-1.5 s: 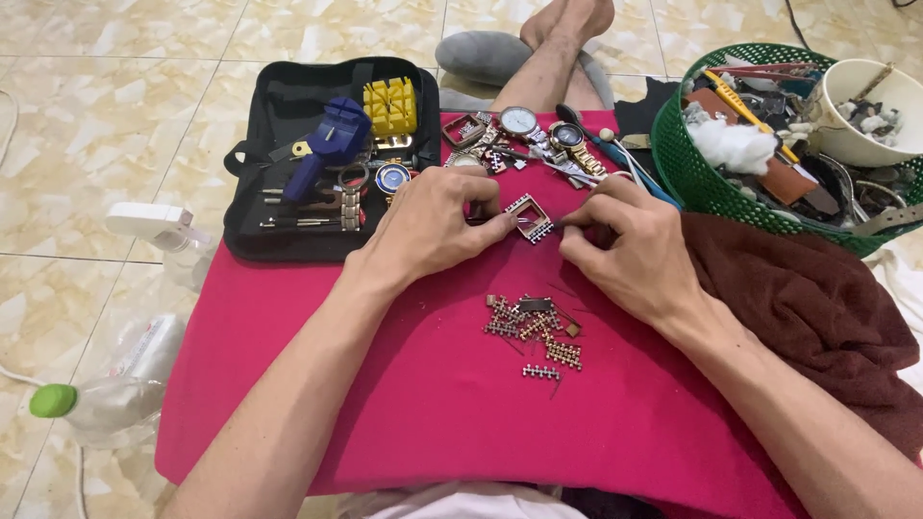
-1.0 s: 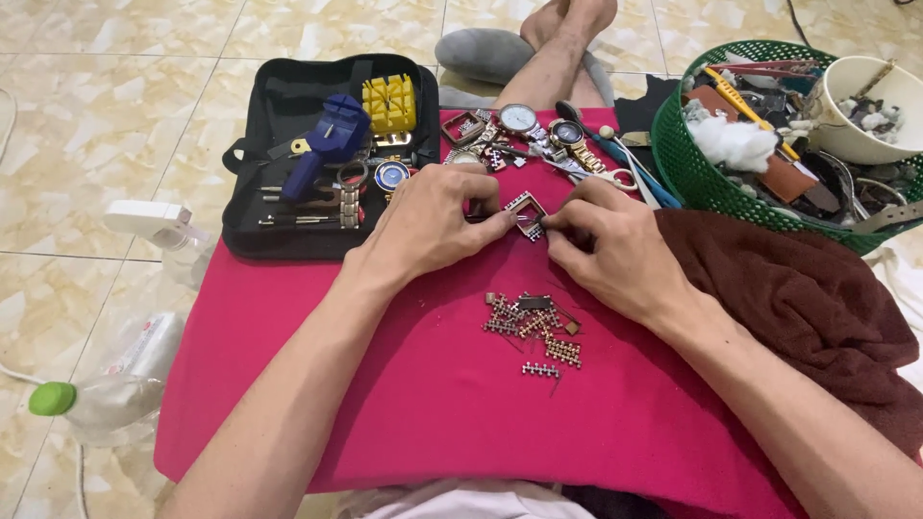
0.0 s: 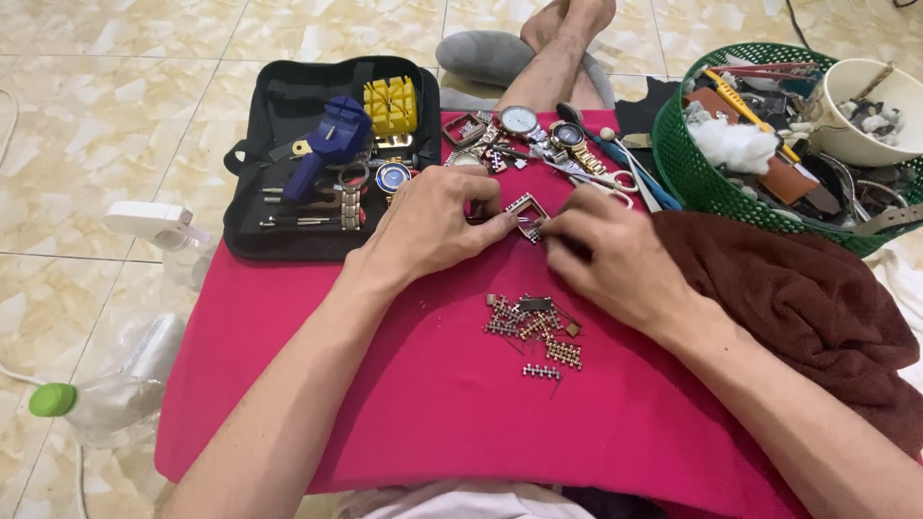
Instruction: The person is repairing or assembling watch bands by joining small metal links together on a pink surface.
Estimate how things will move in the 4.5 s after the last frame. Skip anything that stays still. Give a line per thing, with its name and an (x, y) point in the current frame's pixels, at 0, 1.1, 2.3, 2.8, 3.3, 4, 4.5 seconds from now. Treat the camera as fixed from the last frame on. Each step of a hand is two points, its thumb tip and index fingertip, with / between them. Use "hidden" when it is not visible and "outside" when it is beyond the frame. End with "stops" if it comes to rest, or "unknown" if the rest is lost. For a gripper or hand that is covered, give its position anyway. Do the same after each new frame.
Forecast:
right hand: (547, 240)/(548, 233) (553, 234)/(561, 228) (564, 224)/(550, 212) (559, 234)/(553, 224) (545, 240)/(551, 229) (539, 250)/(543, 240) (539, 249)/(540, 240)

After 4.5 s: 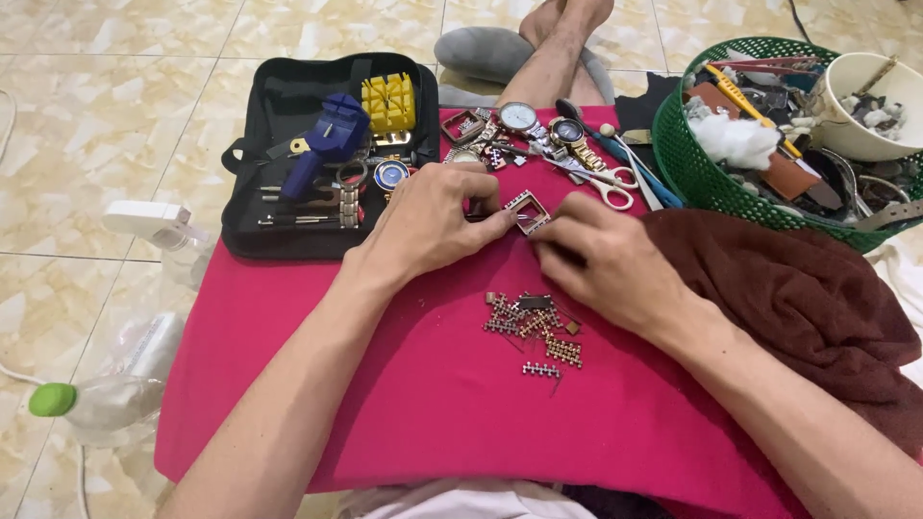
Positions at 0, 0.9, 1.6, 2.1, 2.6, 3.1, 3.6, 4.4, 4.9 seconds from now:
left hand: (506, 217)/(487, 225) (507, 216)/(486, 224) (505, 219)/(487, 225) (507, 217)/(488, 223) (508, 217)/(487, 223) (508, 216)/(489, 222) (504, 221)/(486, 222) (510, 208)/(497, 201) (504, 208)/(495, 205)
right hand: (538, 248)/(539, 240) (544, 242)/(549, 238) (568, 214)/(570, 212) (541, 242)/(548, 237) (539, 243)/(545, 236) (541, 242)/(544, 237) (574, 211)/(573, 210) (575, 206)/(571, 199) (575, 217)/(563, 202)

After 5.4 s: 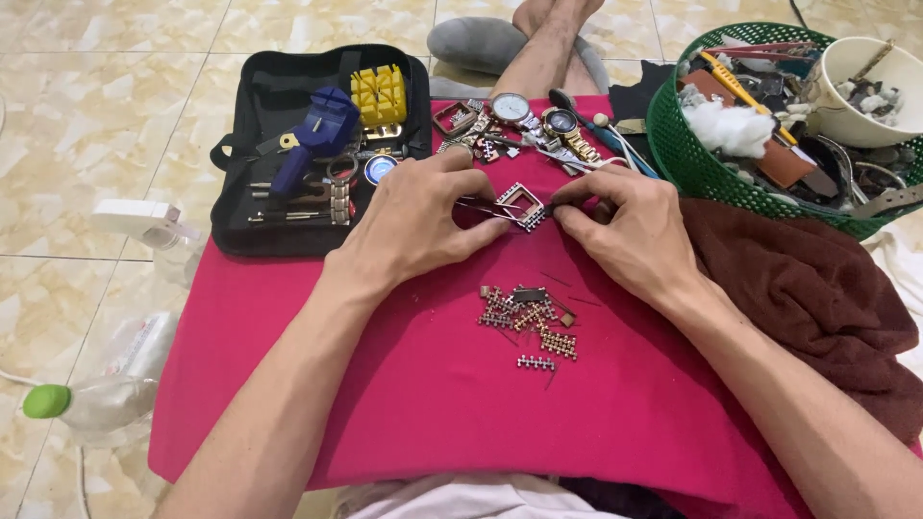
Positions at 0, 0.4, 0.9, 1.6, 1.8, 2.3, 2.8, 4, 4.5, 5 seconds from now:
small black pad: (551, 209) (549, 212) (550, 211) (551, 208) (556, 202) (567, 192) stops
left hand: (500, 224)/(490, 206) (490, 227)/(484, 211) (489, 224)/(483, 210) (495, 218)/(485, 207) (494, 217)/(484, 205) (497, 209)/(486, 200) (493, 214)/(485, 202) (493, 232)/(487, 213) (466, 218)/(459, 197) (500, 236)/(532, 196)
right hand: (567, 213)/(555, 195) (567, 215)/(555, 199) (565, 214)/(555, 200) (570, 214)/(558, 194) (577, 209)/(561, 181) (578, 200)/(562, 180) (581, 196)/(572, 181) (582, 195)/(576, 181) (579, 197)/(572, 183) (575, 199)/(568, 187)

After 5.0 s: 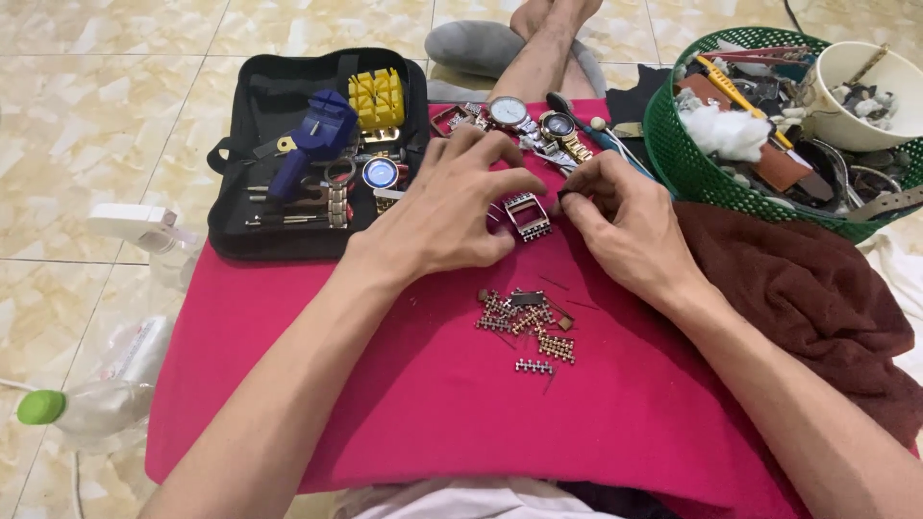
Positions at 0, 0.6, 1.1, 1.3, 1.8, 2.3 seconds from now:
square metal watch case: (526, 216) (543, 211) (547, 211) (550, 214) (544, 212) (541, 212)
left hand: (498, 236)/(530, 196) (527, 235)/(551, 197) (537, 233)/(553, 198) (532, 238)/(553, 203) (529, 221)/(519, 207) (522, 220)/(512, 215)

